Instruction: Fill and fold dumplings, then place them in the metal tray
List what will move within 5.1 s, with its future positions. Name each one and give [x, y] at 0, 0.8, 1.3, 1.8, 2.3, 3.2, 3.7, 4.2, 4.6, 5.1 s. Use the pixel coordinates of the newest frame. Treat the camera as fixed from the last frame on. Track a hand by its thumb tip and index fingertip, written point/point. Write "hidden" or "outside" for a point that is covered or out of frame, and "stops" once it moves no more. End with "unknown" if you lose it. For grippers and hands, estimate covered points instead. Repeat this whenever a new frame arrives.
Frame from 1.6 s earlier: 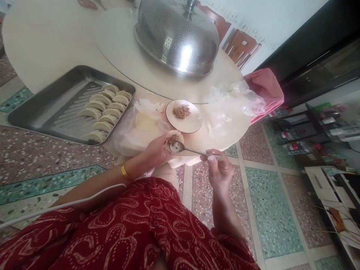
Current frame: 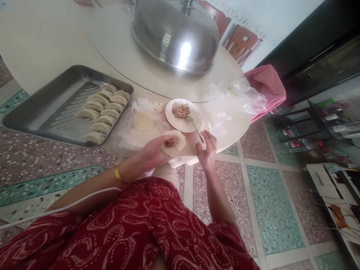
dumpling wrapper with meat filling: [173, 143] [176, 151] [181, 158] [179, 153] [179, 150] [173, 143] [176, 140] [181, 142] [177, 140] [176, 140]
left hand: [173, 135]/[178, 135] [174, 138]/[182, 140] [174, 138]/[191, 147] [169, 134]/[189, 142] [170, 132]/[189, 140] [162, 124]/[183, 131] [166, 122]/[185, 124] [171, 125]/[192, 129] [168, 127]/[189, 129] [164, 124]/[188, 128]
right hand: [198, 142]/[199, 133] [225, 127]/[219, 125] [196, 156]/[181, 144] [204, 156]/[188, 142] [228, 130]/[221, 127] [195, 171]/[188, 152] [227, 136]/[222, 129] [208, 151]/[201, 136] [171, 162]/[167, 143] [168, 171]/[164, 156]

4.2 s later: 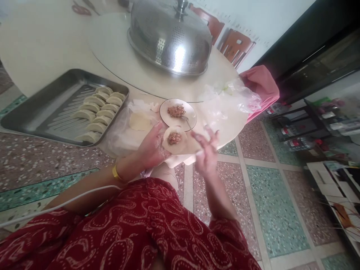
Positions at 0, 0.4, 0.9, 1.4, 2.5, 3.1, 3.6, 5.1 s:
dumpling wrapper with meat filling: [174, 140] [169, 137] [169, 138] [169, 134] [180, 140] [180, 148] [178, 156] [178, 155]
left hand: [164, 123]/[184, 126] [161, 125]/[181, 126] [157, 122]/[180, 125] [151, 116]/[179, 119] unknown
right hand: [199, 146]/[192, 133] [163, 158]/[158, 139] [162, 167]/[157, 153] [179, 171]/[173, 157] [174, 165]/[167, 156] [181, 157]/[180, 159] [177, 162]/[173, 165] [182, 155]/[176, 149]

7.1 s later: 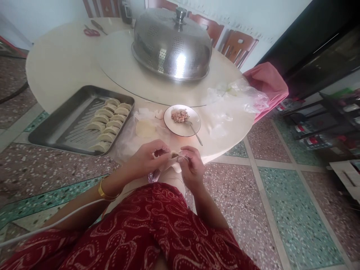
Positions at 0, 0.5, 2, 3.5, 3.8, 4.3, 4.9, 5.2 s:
left hand: [170, 155]/[167, 157] [169, 156]/[170, 160] [174, 159]/[176, 146] [173, 150]/[173, 151] [175, 154]/[173, 152] [175, 157]/[177, 155] [177, 158]/[177, 154] [178, 157]/[180, 150]

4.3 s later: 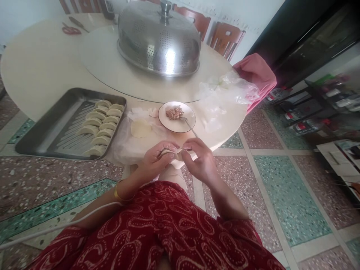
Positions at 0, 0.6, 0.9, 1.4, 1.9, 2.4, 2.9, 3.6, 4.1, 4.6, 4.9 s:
dumpling wrapper with meat filling: [173, 153] [172, 152] [170, 152] [175, 152] [174, 152] [175, 152] [172, 151] [174, 156] [186, 166] stops
left hand: [173, 153]/[175, 152] [176, 155]/[175, 150] [176, 153]/[177, 146] [175, 151]/[177, 147] [177, 156]/[177, 151] [177, 154]/[176, 150] [176, 152]/[174, 149] [178, 150]/[179, 148] [189, 167]/[192, 165] [190, 170]/[194, 165] [192, 169]/[194, 172]
right hand: [183, 151]/[180, 151] [180, 152]/[175, 155] [181, 154]/[172, 150] [185, 156]/[183, 155] [183, 151]/[180, 154] [186, 150]/[184, 153] [180, 156]/[175, 151] [180, 159]/[179, 151] [197, 142]/[181, 137] [198, 143]/[182, 138] [199, 144]/[182, 140]

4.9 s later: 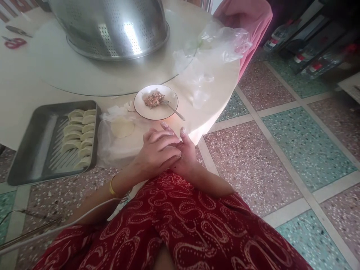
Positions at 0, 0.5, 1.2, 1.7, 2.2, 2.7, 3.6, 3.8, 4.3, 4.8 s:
left hand: [178, 156]/[181, 157] [181, 157]/[184, 154] [176, 155]/[178, 156] [169, 153]/[170, 154] [172, 154]/[172, 154] [173, 154]/[175, 157] [166, 153]/[167, 155] [165, 154]/[164, 152] [161, 153]/[159, 154] [161, 155]/[157, 157]
right hand: [181, 126]/[160, 128] [186, 126]/[156, 128] [184, 127]/[157, 130] [183, 129]/[161, 128] [180, 132]/[163, 128] [178, 133]/[161, 129] [182, 132]/[166, 128] [183, 132]/[167, 127] stops

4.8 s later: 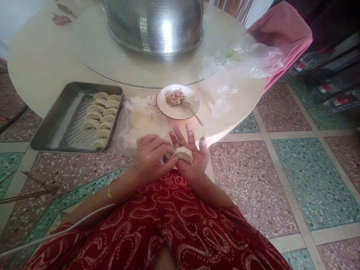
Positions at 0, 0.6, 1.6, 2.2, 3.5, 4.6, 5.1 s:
right hand: [201, 136]/[188, 127] [201, 136]/[188, 126] [195, 136]/[183, 127] [193, 137]/[181, 128] [186, 139]/[173, 132] [191, 137]/[177, 129] [195, 137]/[182, 127]

